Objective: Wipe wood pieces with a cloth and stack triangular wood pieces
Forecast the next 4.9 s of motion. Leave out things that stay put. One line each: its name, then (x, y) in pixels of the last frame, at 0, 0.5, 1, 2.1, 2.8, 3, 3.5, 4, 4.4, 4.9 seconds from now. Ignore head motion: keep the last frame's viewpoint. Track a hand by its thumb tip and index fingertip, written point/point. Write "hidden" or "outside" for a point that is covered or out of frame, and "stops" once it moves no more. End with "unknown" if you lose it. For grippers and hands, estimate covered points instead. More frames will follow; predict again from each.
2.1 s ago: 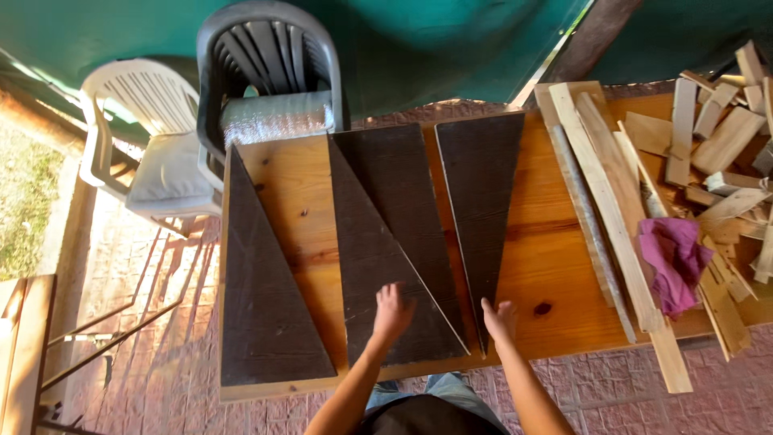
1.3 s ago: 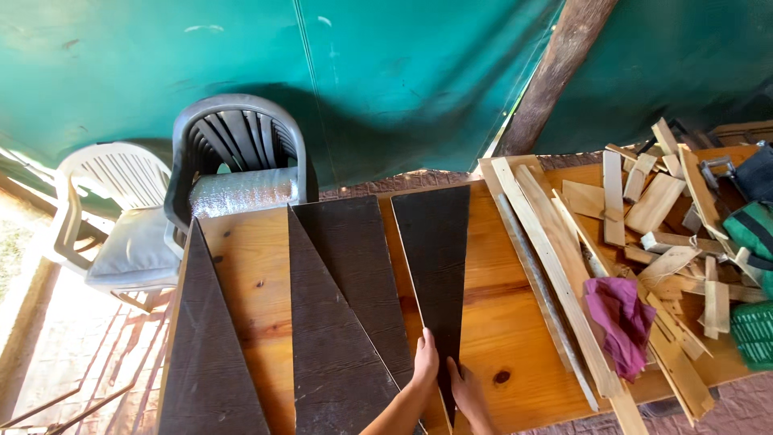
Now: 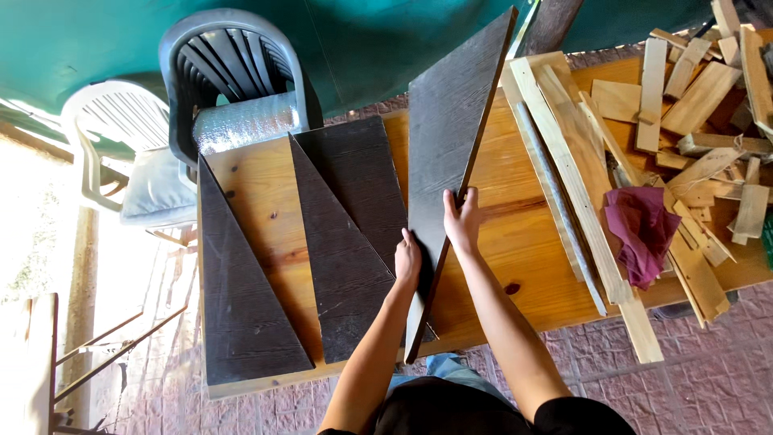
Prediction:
dark triangular wood board: (448, 157) (421, 144) (386, 145) (250, 229) (247, 225) (252, 224) (253, 222) stops
left hand: (404, 230)/(417, 243) (398, 249)/(415, 264) (383, 277)/(362, 260) (235, 316)/(254, 320) (234, 296)/(250, 301) (246, 296)/(260, 300) (284, 298)/(248, 300) (343, 300)/(322, 283) (354, 302)/(338, 283) (368, 297)/(354, 280)
right hand: (447, 193)/(457, 197) (416, 176)/(390, 184) (402, 170)/(398, 181) (269, 304)/(286, 272) (265, 309)/(276, 280) (271, 309)/(284, 284) (264, 304)/(285, 288) (391, 255)/(394, 251) (426, 272)/(433, 289) (410, 268)/(417, 281)

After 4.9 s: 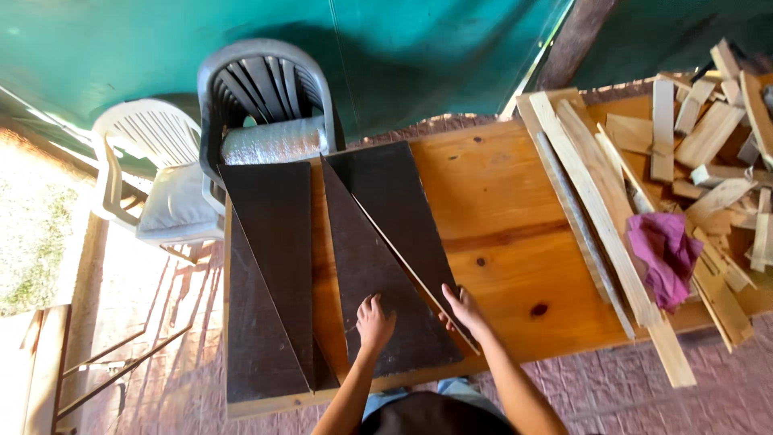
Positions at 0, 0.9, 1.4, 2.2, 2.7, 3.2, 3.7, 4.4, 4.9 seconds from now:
dark triangular wood board: (395, 211) (408, 174) (415, 163) (385, 173) (285, 211) (266, 223) (265, 225) stops
left hand: (394, 313)/(380, 296) (404, 230)/(415, 245) (404, 241)/(415, 258) (354, 311)/(343, 313) (264, 313)/(268, 325) (243, 311)/(241, 329) (243, 310)/(240, 328) (241, 309)/(236, 328) (244, 316)/(224, 319)
right hand: (442, 283)/(446, 298) (439, 308)/(448, 310) (441, 181)/(410, 195) (415, 205)/(404, 221) (317, 222)/(323, 224) (288, 245)/(298, 233) (277, 246)/(295, 238) (271, 247)/(289, 252) (278, 255)/(295, 254)

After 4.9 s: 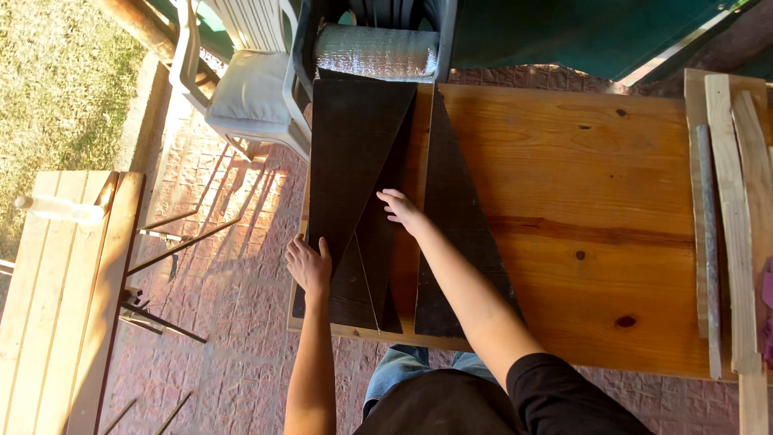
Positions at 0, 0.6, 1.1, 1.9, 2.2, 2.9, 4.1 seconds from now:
dark triangular wood board: (461, 236) (461, 236) (466, 265) (486, 266) (504, 260) (505, 282) (362, 236)
left hand: (323, 241)/(302, 237) (439, 312)/(415, 289) (423, 295)/(421, 278) (440, 227)/(431, 216) (458, 205)/(462, 219) (511, 226)/(505, 242) (295, 261)/(300, 279)
right hand: (375, 190)/(385, 191) (511, 290)/(520, 287) (522, 292)/(535, 324) (551, 305)/(556, 291) (570, 242)/(535, 251) (508, 177)/(493, 203) (384, 212)/(402, 188)

